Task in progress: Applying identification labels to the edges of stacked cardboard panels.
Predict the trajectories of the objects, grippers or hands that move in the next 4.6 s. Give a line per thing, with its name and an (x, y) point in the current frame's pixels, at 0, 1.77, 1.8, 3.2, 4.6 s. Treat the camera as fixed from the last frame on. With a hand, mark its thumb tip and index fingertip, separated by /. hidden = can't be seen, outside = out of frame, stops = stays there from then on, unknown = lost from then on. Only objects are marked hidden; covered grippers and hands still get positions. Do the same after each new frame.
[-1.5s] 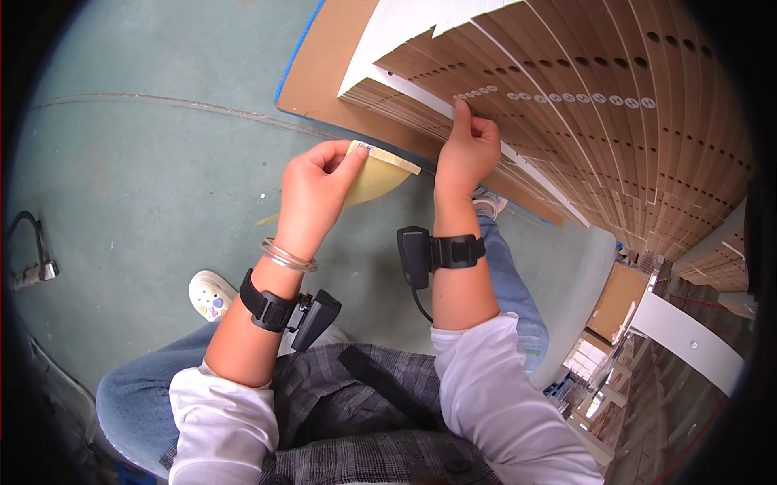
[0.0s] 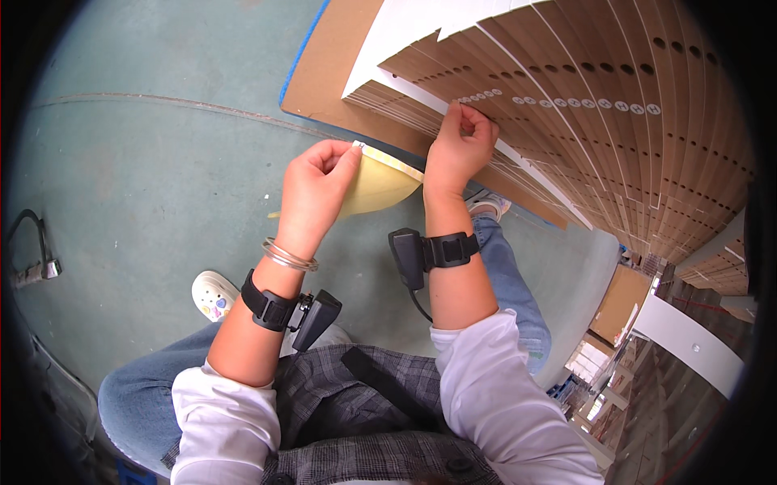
yellow-backed label sheet: (376, 183) (358, 201) (359, 201) (373, 192) (391, 225)
small white H sticker: (357, 144) hidden hidden (461, 112) hidden
left hand: (359, 149)/(360, 154) (359, 153)/(359, 160) (357, 152)/(359, 160) (354, 147)/(353, 158) (369, 162)/(364, 166)
right hand: (452, 108)/(455, 112) (375, 166)/(379, 163) (375, 167)/(379, 165) (462, 115)/(469, 132) (485, 161)/(487, 139)

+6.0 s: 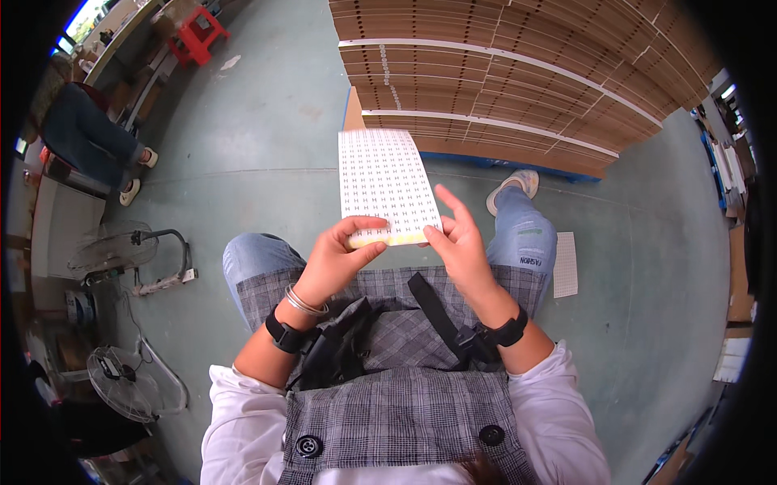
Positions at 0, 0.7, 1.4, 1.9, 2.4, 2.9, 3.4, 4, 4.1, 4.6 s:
yellow-backed label sheet: (386, 188) (385, 219) (392, 211) (396, 224) (396, 246) (385, 251) (385, 229) (368, 237) (366, 226) (363, 188)
left hand: (384, 249)/(384, 229) (372, 226)/(373, 205) (372, 232)/(374, 211) (375, 225)/(372, 208) (393, 224)/(392, 221) (376, 215)/(370, 216) (361, 200)/(364, 204) (368, 199)/(368, 200) (366, 194)/(366, 196) (363, 164)/(362, 167)
right hand: (427, 228)/(430, 197) (420, 226)/(412, 210) (425, 232)/(420, 215) (427, 225)/(425, 221) (412, 224)/(412, 220) (413, 218)/(416, 220) (417, 209)/(418, 213) (404, 196)/(405, 191) (399, 188)/(401, 186) (388, 161)/(386, 155)

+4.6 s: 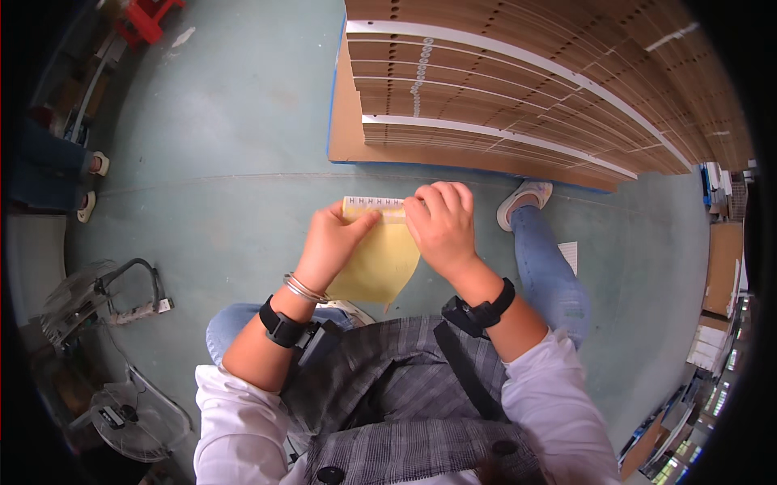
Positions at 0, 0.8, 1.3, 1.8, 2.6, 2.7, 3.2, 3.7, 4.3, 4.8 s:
yellow-backed label sheet: (380, 251) (356, 221) (352, 216) stops
small white H sticker: (403, 201) (417, 131) hidden hidden hidden hidden hidden hidden hidden hidden
small white H sticker: hidden (373, 187) (371, 181) (365, 180) (415, 132) (415, 132) hidden hidden hidden hidden
small white H sticker: hidden (379, 174) (375, 169) (373, 169) (370, 169) (371, 169) (371, 169) (370, 172) (413, 130) (414, 127)
small white H sticker: (396, 201) (357, 189) (355, 185) (352, 183) stops
small white H sticker: (387, 201) (349, 191) (348, 186) (345, 186) stops
left hand: (377, 215)/(374, 215) (342, 199)/(340, 204) (339, 195)/(338, 199) stops
right hand: (413, 210)/(413, 207) (417, 135)/(422, 135) (408, 146)/(416, 148) (375, 184)/(374, 181) (416, 136)/(419, 138) (416, 136)/(419, 138) (411, 147)/(415, 150) (377, 183)/(379, 183) (414, 139)/(418, 140) (412, 145)/(418, 151)

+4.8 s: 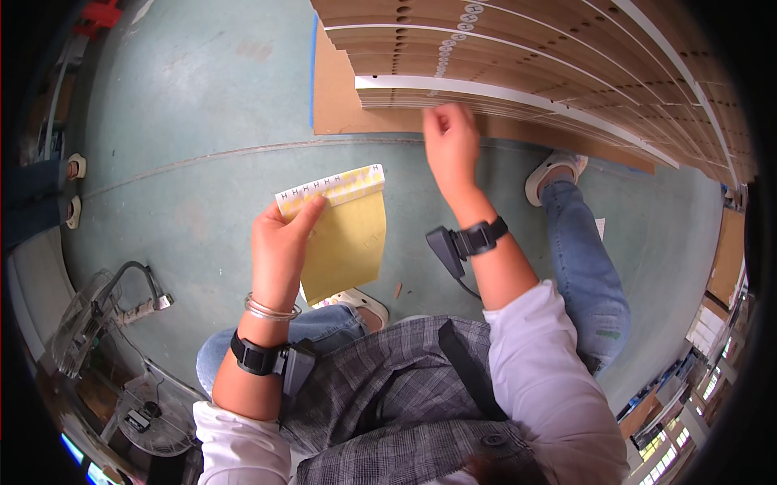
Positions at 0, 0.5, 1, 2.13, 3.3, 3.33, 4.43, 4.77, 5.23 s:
small white H sticker: (376, 169) (377, 175) (379, 178) (430, 98) hidden hidden hidden hidden hidden
small white H sticker: (338, 179) (343, 182) (347, 187) (340, 182) (414, 122) (420, 116) hidden hidden hidden
small white H sticker: (327, 182) (334, 186) (338, 189) (330, 185) (339, 193) (339, 193) (340, 191) (348, 197) (397, 143)
left hand: (320, 200)/(319, 200) (324, 203)/(324, 204) (328, 206)/(327, 206) (322, 201)/(321, 203) (330, 206)/(331, 208) (329, 206)/(331, 209) (328, 203)/(327, 205) (334, 209)/(330, 205) (322, 200)/(326, 204)
right hand: (429, 113)/(437, 120) (386, 173)/(387, 173) (389, 176)/(391, 175) (433, 103)/(439, 107) (413, 131)/(418, 131) (418, 123)/(424, 123) (393, 147)/(400, 152) (357, 195)/(362, 193) (398, 147)/(405, 146)

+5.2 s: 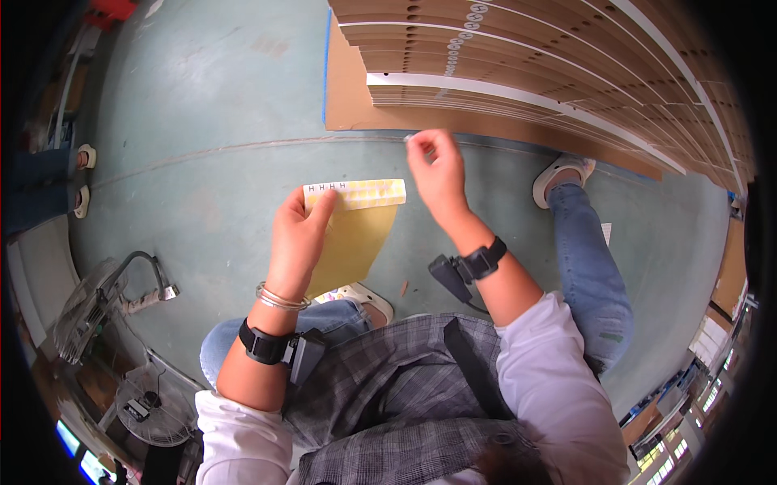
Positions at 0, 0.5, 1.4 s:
small white H sticker: (408, 139) (437, 101) hidden
right hand: (408, 144)/(415, 143) (437, 104)/(443, 105) (374, 181)/(378, 179)

